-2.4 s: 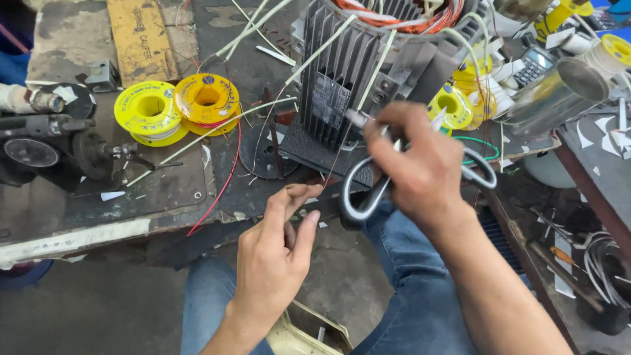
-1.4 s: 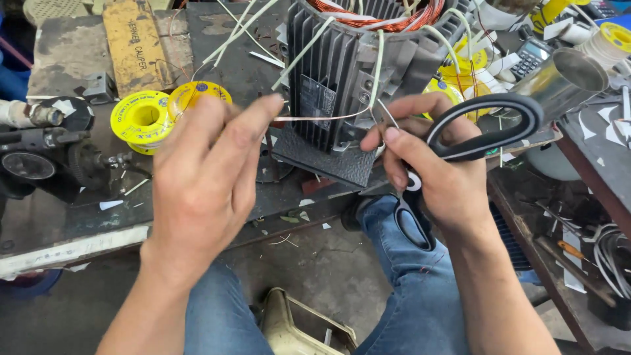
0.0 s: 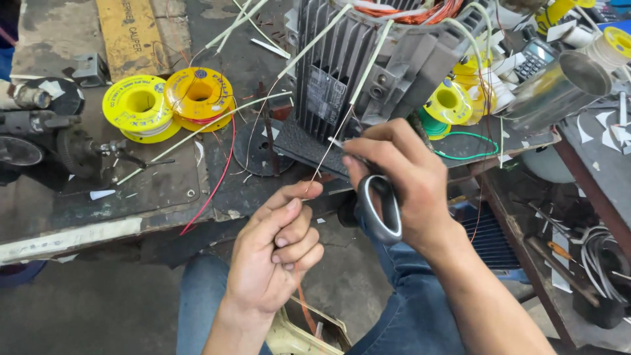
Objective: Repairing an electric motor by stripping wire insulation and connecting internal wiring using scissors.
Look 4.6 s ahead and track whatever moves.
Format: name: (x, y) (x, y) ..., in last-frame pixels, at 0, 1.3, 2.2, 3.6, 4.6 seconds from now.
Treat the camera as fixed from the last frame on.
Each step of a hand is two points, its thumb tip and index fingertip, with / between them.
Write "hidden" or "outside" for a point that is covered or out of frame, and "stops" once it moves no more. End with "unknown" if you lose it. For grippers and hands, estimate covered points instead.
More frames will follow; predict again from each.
black and grey scissors: (383, 202) (478, 173) (447, 162) (433, 141) (393, 222)
small metal scraper blade: (337, 143) (428, 133) (406, 113) (390, 84) hidden
sleeved copper lead wire: (335, 136) (228, 26) (262, 67) stops
sleeved copper lead wire: (483, 94) (427, 115) (381, 120) (368, 118) (366, 119)
left hand: (298, 206)/(318, 189) (169, 45)/(195, 27) (371, 155)/(364, 167) (338, 220)/(351, 220) (334, 226)/(343, 218)
right hand: (349, 155)/(347, 148) (423, 150)/(418, 139) (411, 129)/(390, 130) (403, 94)/(399, 89) (370, 200)/(352, 180)

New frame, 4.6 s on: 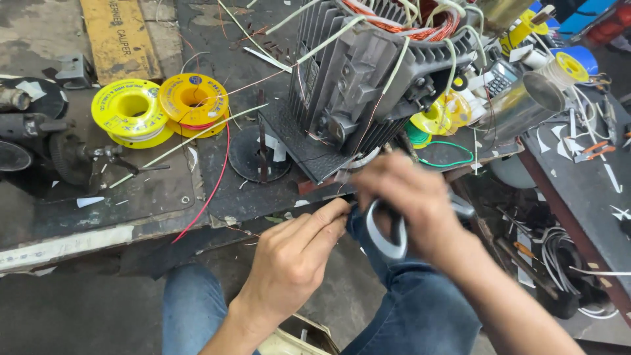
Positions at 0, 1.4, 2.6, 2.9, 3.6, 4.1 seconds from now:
black and grey scissors: (394, 222) (385, 212) (442, 108) (409, 150) (378, 275) (377, 241)
small metal scraper blade: hidden (337, 167) (383, 98) (369, 122) (327, 220) (345, 177)
sleeved copper lead wire: (369, 128) (351, 138) (356, 143) (355, 152) stops
left hand: (336, 227)/(344, 220) (301, 238)/(311, 210) (310, 239)/(329, 222) (320, 251)/(327, 239) (300, 262)/(317, 245) (306, 259)/(319, 241)
right hand: (375, 201)/(354, 184) (352, 177)/(344, 169) (399, 107)/(395, 105) (386, 141)/(381, 137) (358, 248)/(337, 222) (359, 220)/(355, 181)

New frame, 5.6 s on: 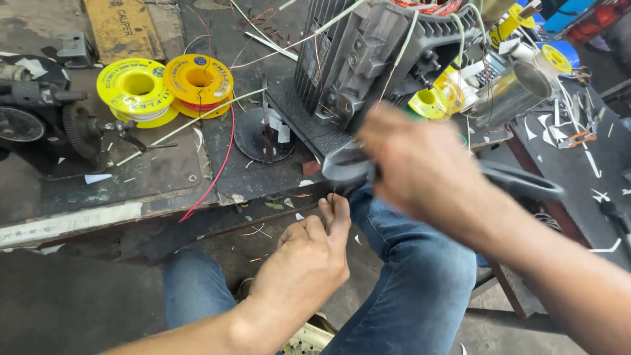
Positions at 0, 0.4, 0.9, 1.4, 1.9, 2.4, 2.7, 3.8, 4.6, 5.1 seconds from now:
black and grey scissors: (360, 166) (365, 229) (430, 177) (397, 204) (409, 175) (464, 99) (447, 109) (397, 226) (388, 155) (428, 104)
small metal scraper blade: hidden hidden (372, 151) (374, 136) (375, 122) (433, 45) (411, 66) (342, 192) (365, 94) (394, 59)
sleeved copper lead wire: (380, 101) (365, 121) (369, 120) (373, 115) (377, 108) (387, 133) (394, 122) (376, 120) (361, 123) (363, 120)
left hand: (326, 233)/(325, 201) (324, 234)/(333, 202) (327, 240)/(331, 210) (335, 240)/(337, 208) (344, 233)/(338, 208) (359, 230)/(351, 220) (320, 206)/(338, 168) (341, 216)/(348, 206) (331, 215)/(336, 205) (328, 215)/(334, 202)
right hand: (389, 168)/(380, 157) (357, 226)/(347, 212) (385, 176)/(379, 155) (364, 201)/(351, 182) (395, 171)/(383, 126) (433, 60)/(451, 29) (414, 81)/(443, 39) (366, 212)/(354, 198) (383, 120)/(377, 102) (404, 73)/(403, 71)

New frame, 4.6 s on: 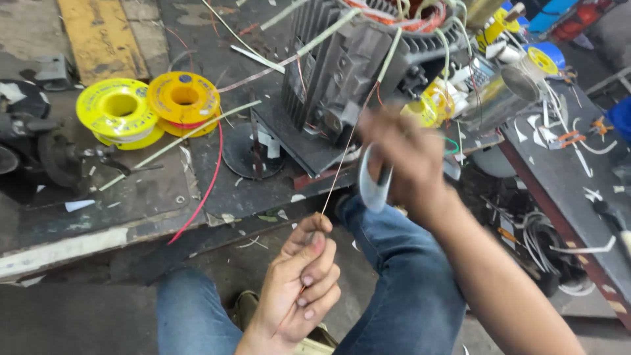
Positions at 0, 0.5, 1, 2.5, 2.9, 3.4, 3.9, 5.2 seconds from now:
black and grey scissors: (378, 176) (417, 124) (378, 254) (428, 122) (435, 135) (362, 239) (386, 164) (405, 140)
small metal scraper blade: (352, 114) (379, 79) hidden (385, 100) (397, 102) (311, 202) (370, 99) (379, 85)
sleeved copper lead wire: (349, 143) (351, 140) (346, 136) (350, 130) (339, 130) (343, 139) (342, 142) (342, 145)
left hand: (322, 239)/(327, 229) (320, 240)/(325, 226) (314, 235)/(318, 220) (324, 232)/(332, 220) (292, 202)/(296, 205) (293, 214)/(304, 212) (295, 218)/(306, 218) (291, 219)/(304, 222)
right hand: (372, 139)/(364, 122) (390, 93)/(389, 91) (342, 219)/(336, 210) (385, 111)/(386, 101) (407, 112)/(407, 104) (339, 212)/(331, 198) (375, 130)/(372, 117) (392, 99)/(388, 95)

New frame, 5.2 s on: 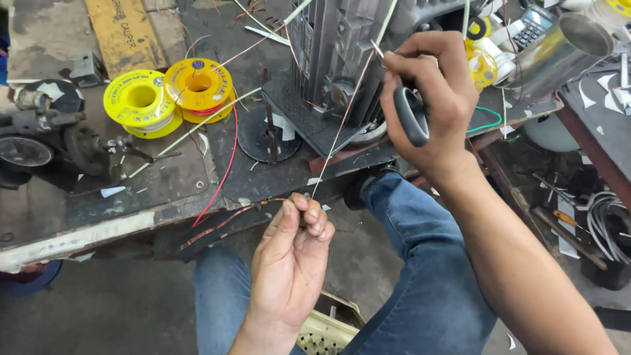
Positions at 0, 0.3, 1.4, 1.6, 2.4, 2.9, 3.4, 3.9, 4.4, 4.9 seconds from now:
black and grey scissors: (411, 114) (394, 173) (438, 99) (434, 107) (457, 107) (374, 221) (359, 215) (405, 132) (375, 149) (402, 142)
small metal scraper blade: (378, 50) (334, 124) (401, 45) (391, 57) (412, 59) (323, 170) (312, 164) (377, 59) (351, 75) hidden
sleeved copper lead wire: (342, 123) (335, 116) (346, 113) (336, 101) (334, 90) (338, 109) (336, 117) stops
left hand: (290, 205)/(303, 208) (285, 203)/(298, 206) (296, 208)/(309, 205) (254, 176)/(260, 175) (248, 133)/(247, 119) (294, 195)/(303, 189) (301, 207)/(307, 201) (294, 212)/(304, 206) stops
right hand: (394, 67)/(389, 62) (358, 125)/(356, 129) (397, 67)/(403, 29) (392, 76)/(395, 35) (413, 76)/(411, 46) (350, 180)/(342, 170) (349, 175)/(336, 154) (386, 79)/(383, 73) (372, 94)/(366, 79) (374, 82)/(371, 77)

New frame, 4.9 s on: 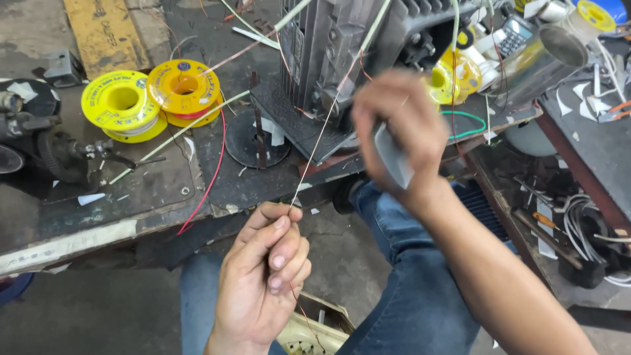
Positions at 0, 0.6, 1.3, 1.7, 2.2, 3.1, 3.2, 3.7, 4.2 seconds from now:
black and grey scissors: (392, 156) (365, 225) (437, 142) (441, 135) (412, 232) (395, 144) (391, 145) (399, 134) (412, 125)
small metal scraper blade: hidden hidden (395, 89) (409, 85) (394, 80) (363, 71) (366, 68) stops
sleeved copper lead wire: (323, 128) (324, 129) (338, 127) (344, 127) (320, 121) (330, 137) (330, 136) (328, 128) (335, 134)
left hand: (284, 223)/(294, 216) (282, 221)/(291, 218) (309, 239)/(314, 214) (290, 245)/(310, 216) (247, 184)/(265, 206) (267, 215)/(289, 233) (268, 215)/(290, 233) (262, 213)/(288, 228) (277, 221)/(310, 232)
right hand: (365, 95)/(362, 91) (336, 181)/(323, 171) (398, 106)/(413, 79) (401, 103)/(410, 68) (356, 173)/(357, 175) (369, 95)/(368, 102) (377, 89)/(372, 82) (379, 78)/(376, 71) (376, 85)/(374, 84)

